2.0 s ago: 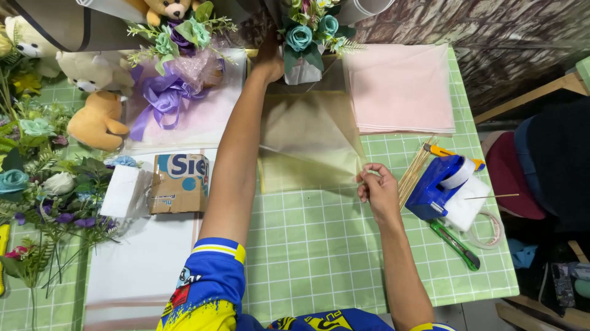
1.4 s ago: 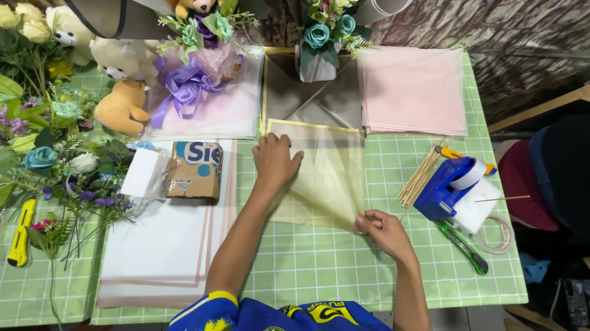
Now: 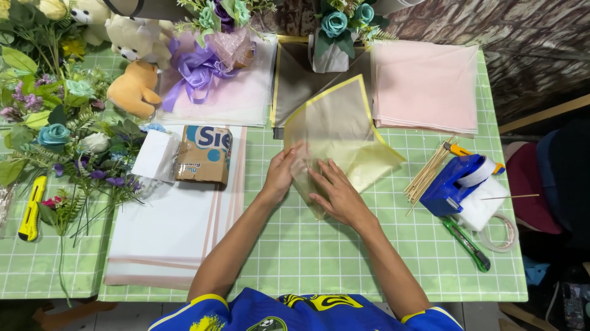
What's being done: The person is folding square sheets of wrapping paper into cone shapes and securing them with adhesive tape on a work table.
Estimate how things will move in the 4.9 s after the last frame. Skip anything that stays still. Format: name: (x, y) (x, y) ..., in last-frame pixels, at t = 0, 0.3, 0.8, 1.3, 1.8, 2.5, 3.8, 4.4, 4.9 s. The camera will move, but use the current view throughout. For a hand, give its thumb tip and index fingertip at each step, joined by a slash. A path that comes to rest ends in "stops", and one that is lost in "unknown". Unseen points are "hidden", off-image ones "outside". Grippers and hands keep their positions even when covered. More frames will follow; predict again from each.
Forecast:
translucent yellow-edged wrapping sheet: (337, 147) (319, 144) (318, 141) (318, 149) (321, 153) (329, 153) (324, 159) stops
left hand: (293, 148)/(302, 141) (276, 152)/(281, 143) (277, 151)/(280, 138) (274, 162)/(266, 165) (285, 170)/(275, 161) (293, 174)/(284, 160) (302, 186)/(288, 176) (313, 195)/(299, 176) (311, 195)/(305, 168)
right hand: (308, 195)/(306, 170) (319, 187)/(321, 169) (344, 173)/(374, 150) (359, 170)/(372, 155) (360, 172)/(376, 166) (316, 187)/(310, 175) (316, 181)/(310, 167) (325, 185)/(321, 175) (382, 157)/(410, 151)

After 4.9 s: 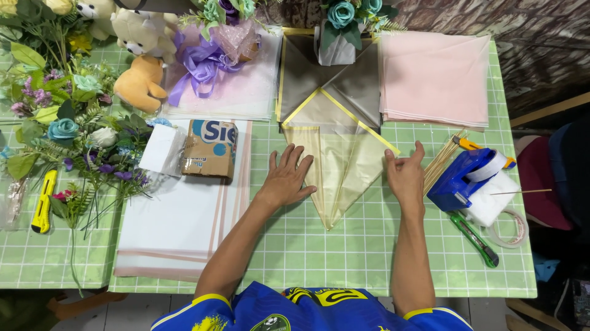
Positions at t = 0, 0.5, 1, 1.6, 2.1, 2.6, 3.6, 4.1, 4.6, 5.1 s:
left hand: (316, 189)/(310, 161) (316, 189)/(312, 162) (317, 189)/(313, 162) (325, 180)/(325, 156) (323, 180)/(324, 156) (324, 178)/(324, 155) (327, 183)/(326, 157) (321, 174)/(313, 148) (324, 179)/(318, 154) (324, 177)/(319, 153)
right hand: (388, 151)/(417, 144) (368, 158)/(391, 134) (327, 179)/(324, 159) (322, 181)/(327, 156) (334, 207)/(335, 188) (326, 225)/(334, 235) (349, 180)/(347, 169) (324, 173)/(329, 149) (326, 177)/(326, 155) (325, 175)/(319, 153)

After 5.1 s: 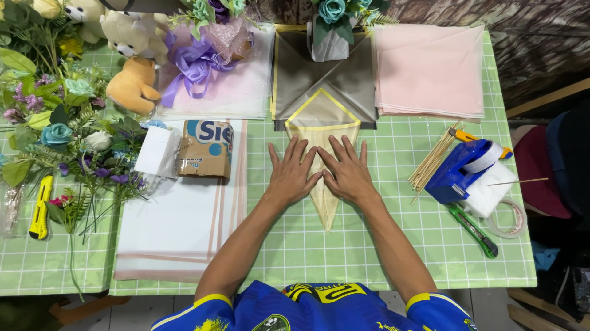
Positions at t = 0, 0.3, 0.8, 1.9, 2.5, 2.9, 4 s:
left hand: (321, 173)/(315, 150) (322, 174)/(315, 149) (324, 175)/(315, 151) (330, 194)/(322, 151) stops
right hand: (323, 172)/(316, 150) (324, 172)/(317, 150) (324, 174)/(318, 152) (324, 173)/(319, 152) (323, 174)/(320, 151) (322, 174)/(331, 144) (467, 186)/(466, 191)

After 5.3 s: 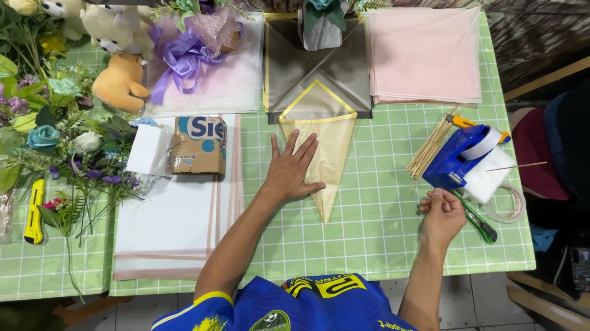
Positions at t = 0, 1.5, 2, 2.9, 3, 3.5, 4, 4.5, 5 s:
translucent yellow-edged wrapping sheet: (321, 144) (321, 144) (322, 146) (321, 146) (321, 146) (321, 147) (321, 146) (320, 139) (319, 131)
strip of clear tape: (425, 196) (311, 126) (310, 126) (312, 127) (312, 127) (315, 130) (313, 130) (309, 113) (309, 113)
left hand: (326, 186)/(317, 143) (327, 187)/(317, 143) (328, 187)/(318, 144) (328, 189)/(318, 144) (328, 189)/(319, 144) (328, 189)/(319, 144) (328, 190)/(318, 144) (328, 180)/(316, 134) (327, 171)/(318, 135)
right hand: (438, 191)/(440, 191) (312, 131)/(321, 129) (312, 129)/(322, 129) (311, 130)/(329, 121) (313, 129)/(322, 123) (320, 141)/(318, 133) (320, 148)/(314, 132) (465, 182)/(473, 177) (464, 180)/(464, 175)

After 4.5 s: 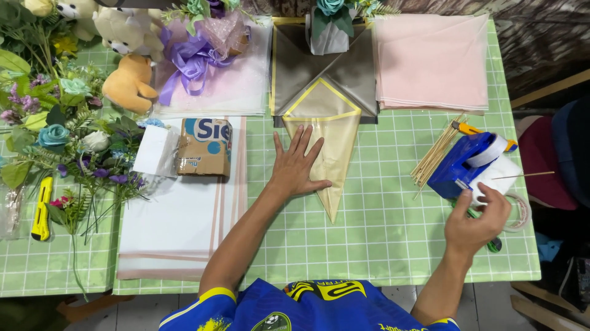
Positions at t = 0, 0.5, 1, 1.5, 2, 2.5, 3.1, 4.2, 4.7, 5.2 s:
translucent yellow-edged wrapping sheet: (325, 143) (325, 135) stops
strip of clear tape: hidden (463, 184) (468, 177) (462, 193) (432, 203) (420, 200) (337, 156) (323, 160) stops
right hand: (471, 190)/(479, 185) (470, 187)/(470, 183) (473, 179)/(473, 178) (463, 194)/(475, 196) (440, 201)/(443, 200) (428, 200)/(430, 200) (340, 154)/(341, 151) (326, 161)/(334, 163) (322, 160)/(332, 163) (319, 160)/(333, 163)

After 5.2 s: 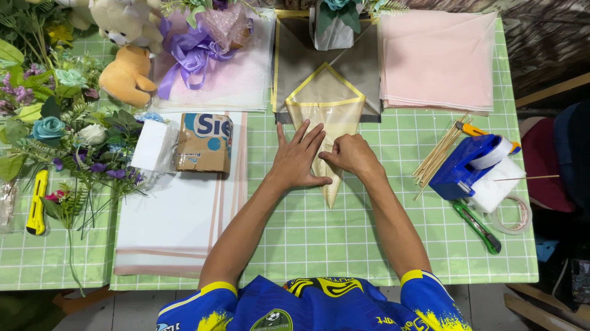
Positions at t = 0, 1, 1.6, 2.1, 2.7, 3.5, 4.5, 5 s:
translucent yellow-edged wrapping sheet: (327, 129) (327, 129) (327, 130) (328, 130) (327, 131) (330, 141) stops
strip of clear tape: (322, 154) (326, 157) (329, 158) (330, 158) (326, 157) (331, 169) stops
left hand: (334, 182)/(324, 135) (333, 182)/(323, 135) (325, 154)/(324, 135) (322, 154)/(324, 135) (321, 154)/(323, 134) (324, 168)/(321, 133) stops
right hand: (321, 158)/(336, 162) (329, 160)/(346, 150) (334, 162)/(346, 152) (337, 160)/(341, 154) (327, 158)/(335, 149) (332, 140)/(323, 126) (335, 157)/(331, 134) (333, 173)/(331, 137)

